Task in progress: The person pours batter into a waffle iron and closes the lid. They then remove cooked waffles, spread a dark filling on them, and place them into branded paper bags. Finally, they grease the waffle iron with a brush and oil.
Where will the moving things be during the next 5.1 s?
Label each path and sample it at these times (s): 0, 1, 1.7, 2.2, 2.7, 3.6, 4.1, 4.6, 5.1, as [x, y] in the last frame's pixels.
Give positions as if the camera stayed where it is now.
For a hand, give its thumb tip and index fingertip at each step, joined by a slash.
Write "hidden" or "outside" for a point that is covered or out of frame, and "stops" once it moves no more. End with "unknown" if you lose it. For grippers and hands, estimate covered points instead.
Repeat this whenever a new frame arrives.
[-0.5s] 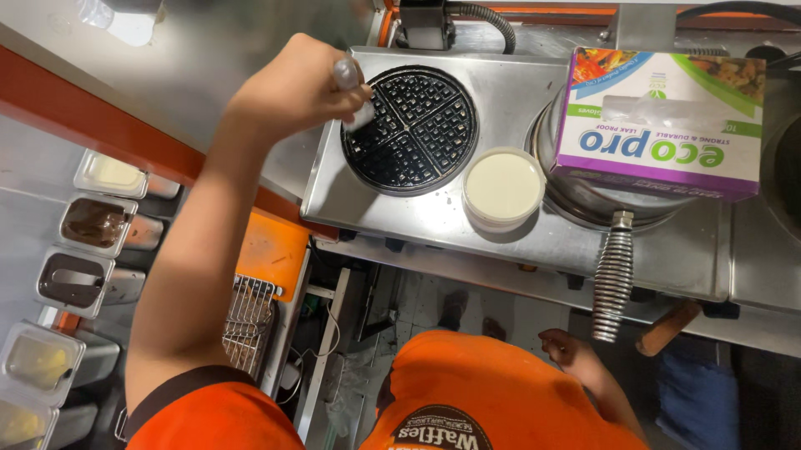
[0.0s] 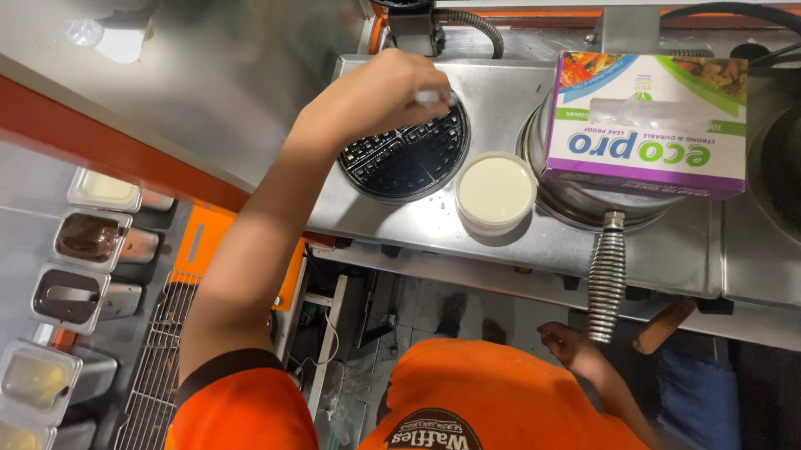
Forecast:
translucent basting brush: [429, 99] [384, 133] [397, 91] [364, 110] [348, 176] [328, 256] [411, 237] [381, 242] [342, 249]
plastic cup of batter: [496, 194] [496, 194] [496, 194] [496, 194] [480, 173] [481, 155] [477, 95] [467, 181] [499, 207]
round white plastic lid: hidden hidden hidden hidden hidden [497, 214] [509, 196] [368, 228] [473, 187]
left hand: [434, 109]/[432, 95] [391, 138]/[404, 133] [391, 75]/[391, 77] [385, 100]/[378, 90] [433, 211]/[406, 163] [449, 221]/[430, 189] [523, 230]/[488, 170] [402, 244]/[352, 201] [483, 214]/[447, 164]
right hand: [542, 338]/[538, 329] [539, 337]/[536, 329] [590, 385]/[572, 371] [514, 216]/[449, 127] [504, 204]/[450, 124] [493, 195]/[448, 108] [498, 137]/[445, 28] [486, 208]/[433, 139] [531, 211]/[521, 106]

